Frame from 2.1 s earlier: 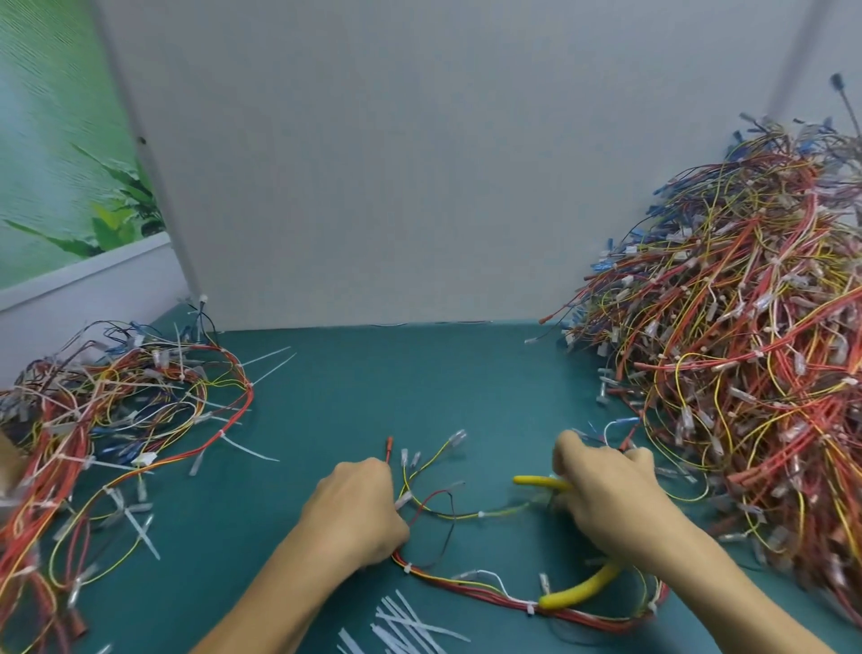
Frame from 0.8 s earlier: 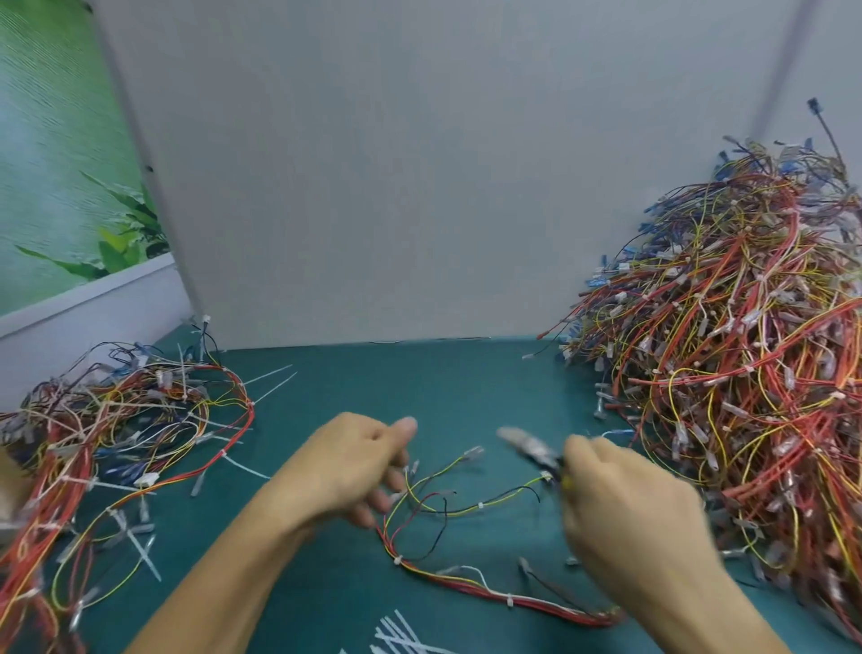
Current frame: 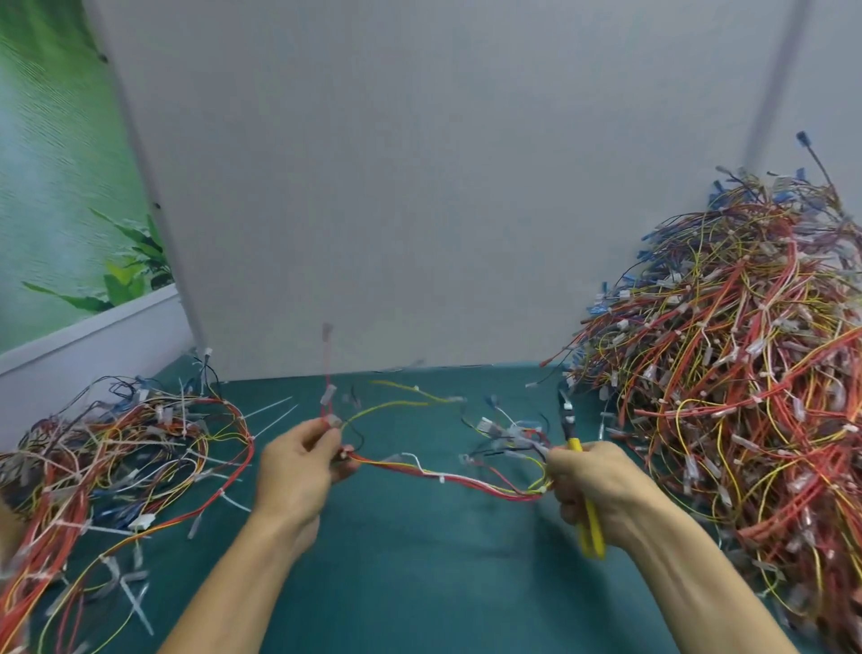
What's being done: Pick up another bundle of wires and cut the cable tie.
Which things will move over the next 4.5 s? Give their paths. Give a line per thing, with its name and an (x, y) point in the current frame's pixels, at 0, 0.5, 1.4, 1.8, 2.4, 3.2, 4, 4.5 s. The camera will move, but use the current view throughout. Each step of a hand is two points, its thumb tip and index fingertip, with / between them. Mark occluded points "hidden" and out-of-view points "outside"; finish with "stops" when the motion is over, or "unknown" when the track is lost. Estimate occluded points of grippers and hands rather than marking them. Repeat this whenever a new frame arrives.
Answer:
yellow-handled cutting pliers: (578, 465) (578, 471) (580, 479) (566, 472) (577, 475) (592, 458) (512, 468) (531, 458)
red and yellow wire bundle: (451, 479) (440, 459) (444, 495) (448, 545) (443, 496) (451, 444) (458, 515) (447, 495)
left hand: (338, 433)/(345, 425) (321, 442)/(323, 436) (341, 424)/(345, 432) (386, 488)/(392, 492) (352, 476)/(343, 460) (318, 440)/(315, 435) (452, 439)/(450, 428) (428, 421)/(442, 404)
right hand: (539, 467)/(552, 466) (538, 453)/(542, 441) (543, 465)/(546, 456) (520, 460)/(528, 460) (534, 452)/(543, 453) (556, 419)/(563, 422) (478, 481)/(487, 472) (486, 448)/(502, 456)

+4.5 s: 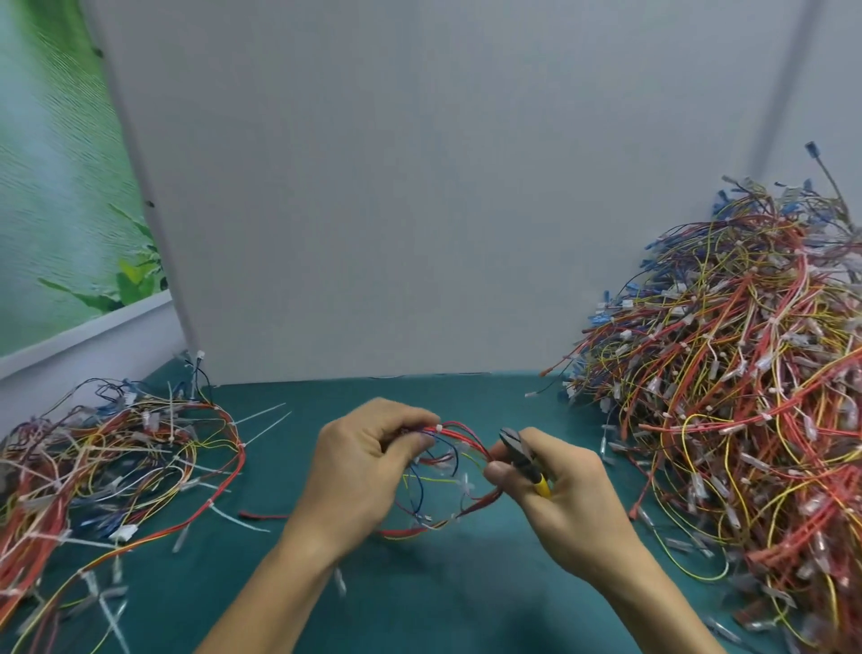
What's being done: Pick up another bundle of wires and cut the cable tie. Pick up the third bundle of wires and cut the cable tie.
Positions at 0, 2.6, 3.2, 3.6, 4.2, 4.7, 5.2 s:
yellow-handled cutting pliers: (533, 475) (684, 248) (477, 563) (470, 563) stops
red and yellow wire bundle with long tie tails: (209, 503) (209, 503) (209, 503) (209, 503) (209, 503) (209, 503) (234, 512)
left hand: (426, 433)/(441, 416) (416, 524)/(403, 511) (298, 471)/(291, 452) (132, 460)/(109, 441) (101, 389)/(92, 396) (166, 423)/(165, 403) (260, 460)/(251, 461)
right hand: (486, 463)/(502, 472) (664, 245)/(681, 239) (438, 559)/(470, 547) (438, 555)/(475, 546) (434, 595)/(478, 554) (447, 630)/(483, 566) (437, 643)/(479, 573)

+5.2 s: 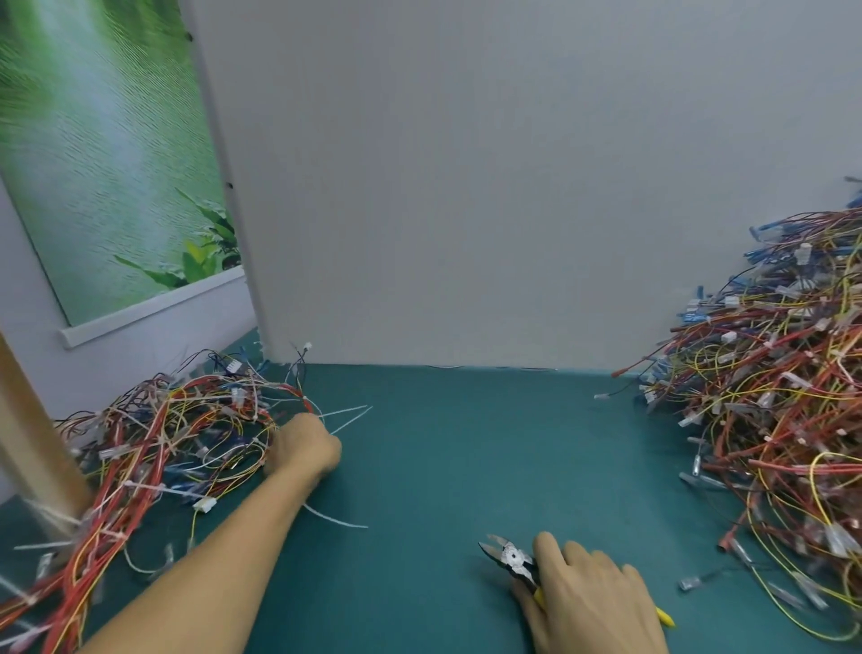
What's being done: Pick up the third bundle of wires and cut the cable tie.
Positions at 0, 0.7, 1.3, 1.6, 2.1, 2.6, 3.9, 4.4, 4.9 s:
yellow-handled cutting pliers: (536, 577) (536, 577) (537, 580) (599, 496) (548, 438) (670, 466) (644, 468) (682, 459) (671, 526)
red and yellow wire bundle with long tie tails: (302, 496) (310, 382) (355, 447) (500, 486) (479, 504) (542, 489) (553, 563) (540, 475) (536, 577)
small heap of tied wire bundles: (162, 456) (164, 452) (202, 472) (235, 479) (236, 473) (187, 461) (175, 456) stops
left hand: (322, 441)/(312, 440) (323, 311)/(330, 287) (364, 355)/(386, 349) (488, 476)/(509, 457) (428, 446)/(431, 459) (308, 455)/(299, 458) (395, 518)/(411, 516) (344, 392)/(366, 377) (365, 452)/(370, 437)
right hand: outside/(549, 591) (498, 561)/(542, 555) (502, 563)/(542, 558) (554, 460)/(565, 491) (519, 441)/(520, 445) (658, 440)/(662, 433) (612, 463)/(629, 467) (641, 427)/(650, 435) (634, 516)/(664, 527)

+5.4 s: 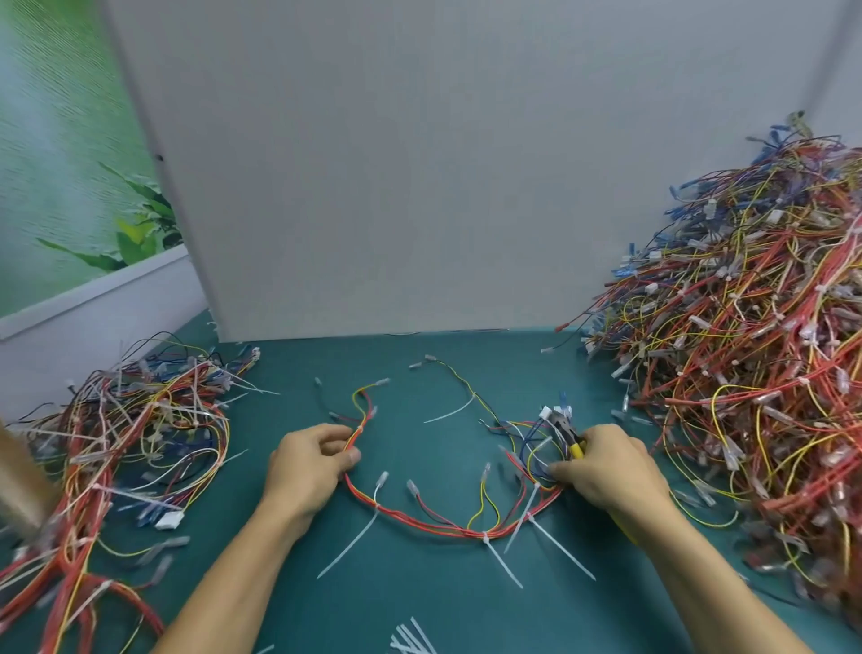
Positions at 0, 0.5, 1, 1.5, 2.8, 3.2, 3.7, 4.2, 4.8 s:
yellow-handled cutting pliers: (583, 461) (624, 446) (607, 462) (625, 459) (575, 462) (575, 461) (576, 462) (578, 464) (596, 447)
red and yellow wire bundle with long tie tails: (455, 531) (458, 543) (457, 540) (440, 530) (426, 544) (428, 545) (426, 544) (429, 546) (443, 549)
left hand: (357, 455)/(354, 435) (357, 434)/(350, 427) (351, 438)/(351, 435) (331, 438)/(335, 435) (305, 443)/(324, 431) (287, 440)/(312, 423) (276, 435)/(298, 418) (317, 452)/(317, 437) (474, 512)/(468, 499)
right hand: (545, 465)/(579, 469) (589, 431)/(598, 446) (564, 450)/(575, 466) (598, 466)/(595, 461) (556, 474)/(560, 468) (557, 479)/(558, 468) (555, 480)/(559, 470) (556, 482)/(559, 469) (558, 438)/(569, 447)

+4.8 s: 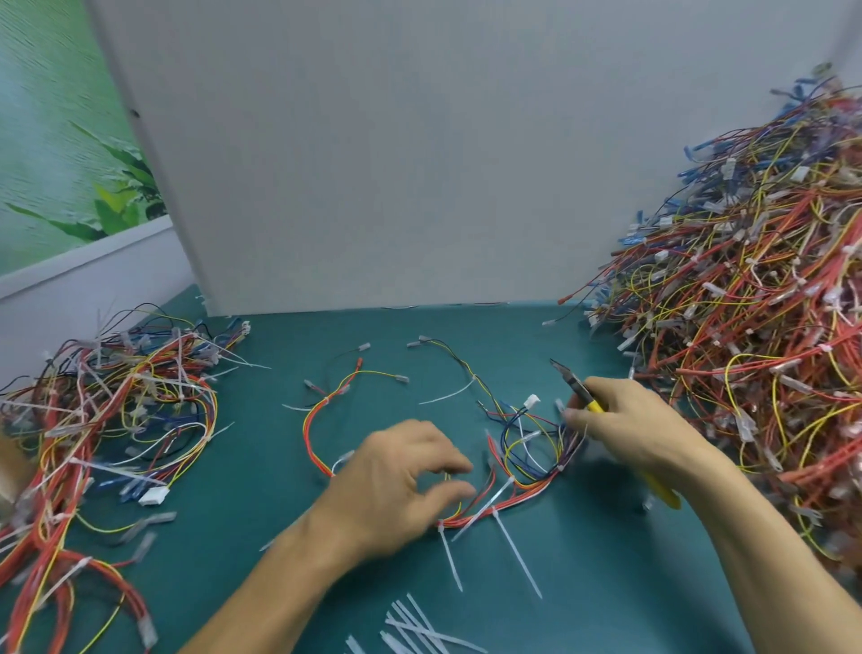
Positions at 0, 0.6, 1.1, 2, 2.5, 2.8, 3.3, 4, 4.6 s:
yellow-handled cutting pliers: (602, 419) (589, 439) (596, 442) (629, 393) (596, 410) (580, 432) (600, 429) (588, 429) (588, 449)
red and yellow wire bundle with long tie tails: (442, 523) (441, 513) (448, 514) (430, 524) (429, 522) (423, 521) (420, 519) (401, 513) (401, 514)
left hand: (474, 486)/(467, 472) (482, 500)/(522, 473) (488, 479)/(494, 479) (454, 415)/(473, 412) (587, 552)/(604, 560) (570, 477)/(570, 449) (555, 454)/(540, 452) (546, 449)/(544, 449) (532, 453)/(536, 459)
right hand: (562, 410)/(573, 419) (556, 458)/(554, 443) (569, 459)/(567, 453) (579, 356)/(602, 383) (580, 431)/(572, 416) (573, 456)/(574, 448) (588, 450)/(565, 426) (547, 433)/(540, 419) (567, 476)/(557, 449)

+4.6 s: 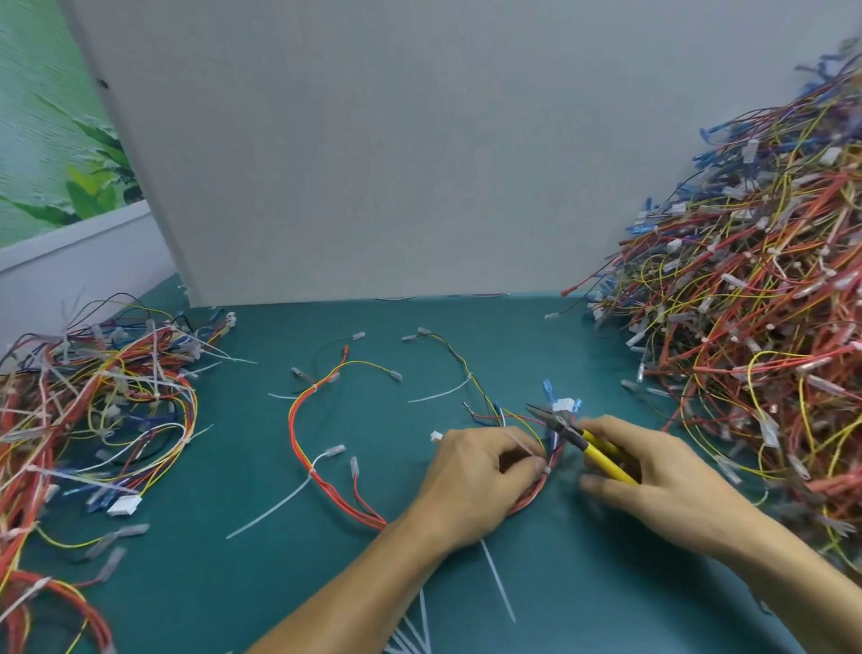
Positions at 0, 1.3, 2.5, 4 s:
yellow-handled cutting pliers: (599, 454) (633, 454) (619, 466) (619, 493)
left hand: (539, 458)/(543, 464) (514, 459)/(523, 460) (525, 446)/(536, 461) (544, 454)/(549, 457)
right hand: (577, 483)/(566, 454) (606, 454)/(616, 455) (614, 468)/(615, 452) (620, 495)/(625, 485)

